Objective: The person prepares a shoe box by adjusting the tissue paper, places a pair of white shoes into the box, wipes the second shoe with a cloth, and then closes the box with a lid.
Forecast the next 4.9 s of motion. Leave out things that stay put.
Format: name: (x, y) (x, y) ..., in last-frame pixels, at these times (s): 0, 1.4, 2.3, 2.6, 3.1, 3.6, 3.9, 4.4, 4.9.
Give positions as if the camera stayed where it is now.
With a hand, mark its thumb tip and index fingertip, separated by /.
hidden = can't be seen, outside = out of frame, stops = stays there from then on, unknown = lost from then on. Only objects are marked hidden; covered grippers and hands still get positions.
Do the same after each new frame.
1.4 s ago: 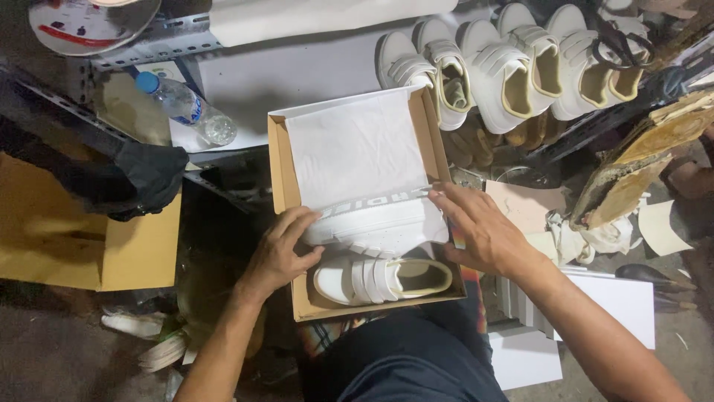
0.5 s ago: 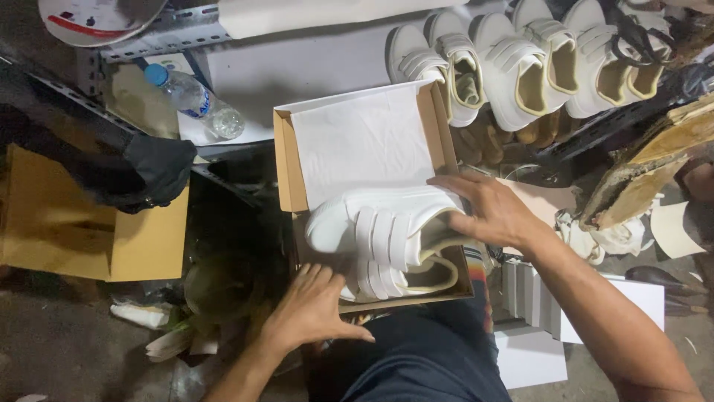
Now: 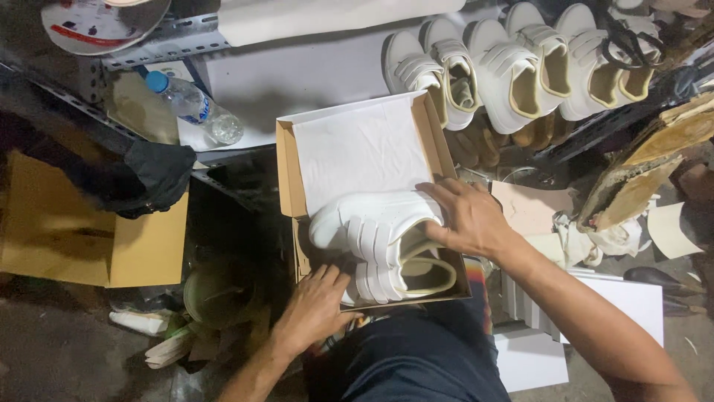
white velcro-strap sneaker: (379, 221) (375, 223) (374, 228) (372, 229) (380, 226) (383, 226) (386, 224) (382, 234) (377, 235)
white tissue paper sheet: (361, 147) (361, 147) (349, 155) (363, 154) (346, 158) stops
left hand: (363, 318)/(345, 286) (391, 304)/(376, 276) (351, 184)/(343, 155) (360, 173)/(347, 148) (364, 249)/(368, 221) (363, 259)/(376, 220) (366, 256)/(377, 223) (361, 258)/(377, 235) (328, 238)/(333, 236)
right hand: (423, 224)/(420, 186) (426, 227)/(421, 181) (418, 246)/(413, 193) (421, 250)/(414, 199) (415, 251)/(409, 205) (399, 309)/(381, 271) (393, 297)/(378, 281) (394, 293)/(377, 280) (392, 298)/(372, 281)

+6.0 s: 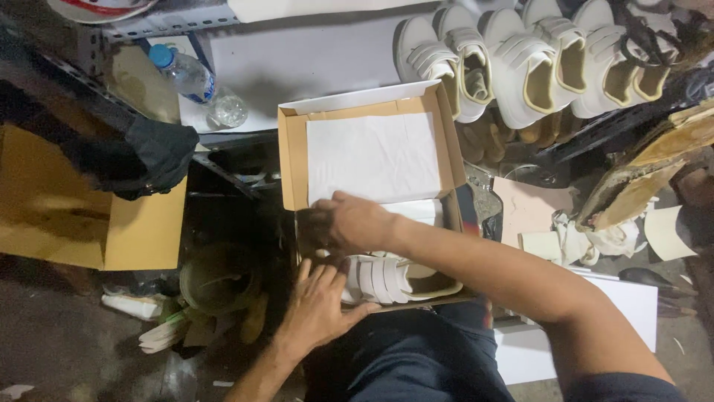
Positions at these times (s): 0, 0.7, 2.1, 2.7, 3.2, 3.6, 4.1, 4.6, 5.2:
white velcro-strap sneaker: (396, 218) (380, 228) (394, 227) (403, 239) stops
white tissue paper sheet: (373, 159) (373, 159) (380, 159) (385, 156) (397, 184) (393, 228) (391, 256) (387, 217) (379, 155)
left hand: (376, 307)/(343, 281) (367, 289)/(353, 264) (389, 238)/(365, 210) (368, 217)/(360, 205) (338, 202)/(340, 174) (329, 253)/(325, 236) (310, 300)/(331, 287) (307, 226)/(306, 217) (347, 219)/(347, 214)
right hand: (343, 251)/(348, 243) (453, 205)/(446, 218) (402, 124)/(405, 117) (418, 131)/(411, 119) (436, 172)/(434, 173) (466, 237)/(466, 239) (472, 295)/(459, 289) (474, 205)/(469, 200) (413, 139)/(418, 108)

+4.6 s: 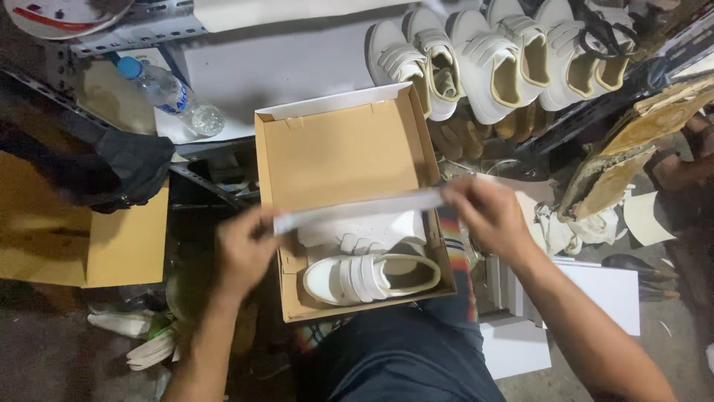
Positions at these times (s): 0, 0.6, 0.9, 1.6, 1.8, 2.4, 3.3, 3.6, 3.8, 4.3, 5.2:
white velcro-strap sneaker: (363, 236) (363, 236) (359, 227) (365, 226) (367, 228) (374, 220) (355, 223) (353, 230) (351, 230) (353, 230) (354, 237)
white tissue paper sheet: (359, 212) (353, 154) (352, 159) (355, 163) (357, 157) (368, 157) (361, 142) (361, 142) (360, 151) (357, 151) (349, 160)
left hand: (285, 228)/(284, 218) (326, 219)/(324, 213) (346, 246)/(345, 226) (329, 244)/(321, 211) (327, 247)/(321, 214) (326, 242)/(317, 210) (326, 245)/(316, 213) (326, 202)/(332, 186) (338, 206)/(334, 177) (337, 205)/(331, 175) (372, 300)/(361, 270)
right hand: (446, 197)/(442, 193) (386, 137)/(389, 107) (372, 145)/(378, 114) (378, 146)/(384, 142) (378, 139)/(379, 136) (385, 120)/(390, 117) (366, 242)/(368, 200) (367, 229)/(368, 207) (368, 229)/(368, 220) (403, 244)/(370, 210) (401, 251)/(380, 211)

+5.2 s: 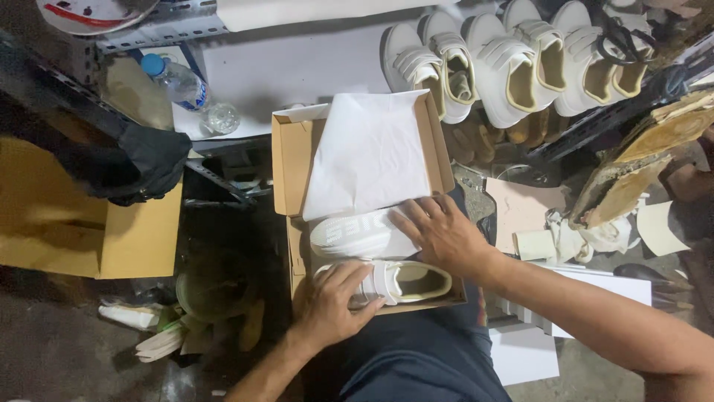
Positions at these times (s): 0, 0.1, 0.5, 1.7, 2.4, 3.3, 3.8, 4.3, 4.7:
white velcro-strap sneaker: (368, 234) (368, 235) (370, 236) (378, 235) (382, 233) (381, 231) (378, 227) (361, 206) (361, 206)
white tissue paper sheet: (369, 154) (369, 154) (369, 154) (369, 154) (369, 154) (359, 159) (359, 156) (349, 126) (349, 126)
cardboard shoe box with hinged lid: (367, 204) (367, 204) (367, 204) (367, 204) (367, 204) (367, 204) (367, 204) (367, 204) (365, 182)
left hand: (382, 299)/(371, 269) (383, 300)/(374, 272) (381, 304)/(374, 280) (368, 249)/(377, 217) (370, 250)/(378, 221) (366, 253)/(376, 219) (355, 235)/(374, 220) (304, 243)/(278, 241) (316, 222)/(292, 200)
right hand: (411, 252)/(391, 211) (411, 243)/(390, 208) (414, 258)/(391, 207) (416, 263)/(401, 221) (398, 161)/(395, 139) (411, 120)/(391, 93) (418, 120)/(400, 92) (429, 244)/(440, 235) (451, 211)/(456, 200)

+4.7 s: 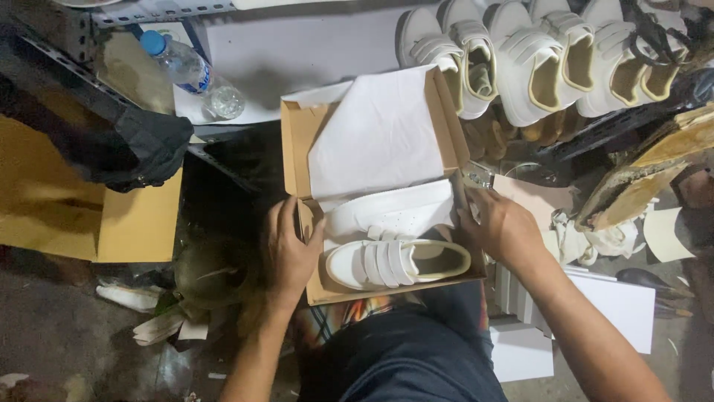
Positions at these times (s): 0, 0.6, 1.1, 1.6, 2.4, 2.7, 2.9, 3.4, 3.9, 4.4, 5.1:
white velcro-strap sneaker: (390, 212) (397, 205) (380, 208) (383, 213) (374, 214) (377, 213) (377, 213) (377, 213) hidden hidden hidden
white velcro-strap sneaker: (397, 262) (396, 264) (381, 267) (390, 266) (394, 269) (394, 269) (394, 269) (394, 269) (394, 269) hidden hidden
white tissue paper sheet: (377, 136) (377, 136) (377, 136) (377, 136) (377, 136) (369, 141) (373, 135) (380, 131) (387, 230) (387, 254) (385, 251)
left hand: (322, 219)/(299, 195) (345, 231)/(340, 201) (324, 232)/(323, 200) (335, 236)/(332, 198) (341, 229)/(336, 203) (336, 110)/(322, 109) (349, 117)/(330, 106) (350, 128)/(347, 94) (338, 271)/(352, 256) (320, 306)/(313, 303) (330, 284)/(315, 235)
right hand: (464, 214)/(469, 203) (461, 266)/(463, 260) (442, 258)/(445, 254) (413, 277)/(418, 254) (392, 232)/(387, 220) (411, 114)/(407, 101) (411, 110)/(408, 103) (392, 126)/(402, 82) (470, 252)/(466, 251) (484, 301)/(477, 286) (437, 254)/(433, 215)

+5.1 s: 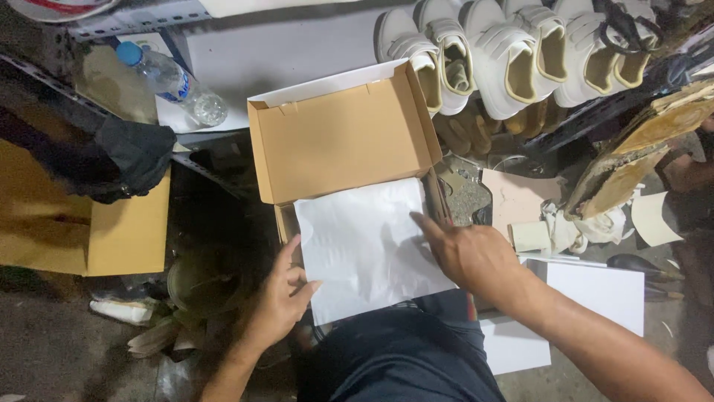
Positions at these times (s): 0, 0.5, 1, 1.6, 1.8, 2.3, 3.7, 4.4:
left hand: (318, 283)/(301, 236) (309, 278)/(289, 235) (299, 281)/(287, 237) (312, 293)/(303, 247) (314, 296)/(303, 248) (321, 299)/(330, 265) (286, 222)/(277, 230) (263, 221)/(262, 198)
right hand: (422, 248)/(417, 210) (445, 226)/(432, 209) (447, 257)/(437, 247) (452, 262)/(441, 255) (453, 262)/(441, 256) (451, 272)/(440, 257) (449, 215)/(451, 210) (446, 183)/(438, 160)

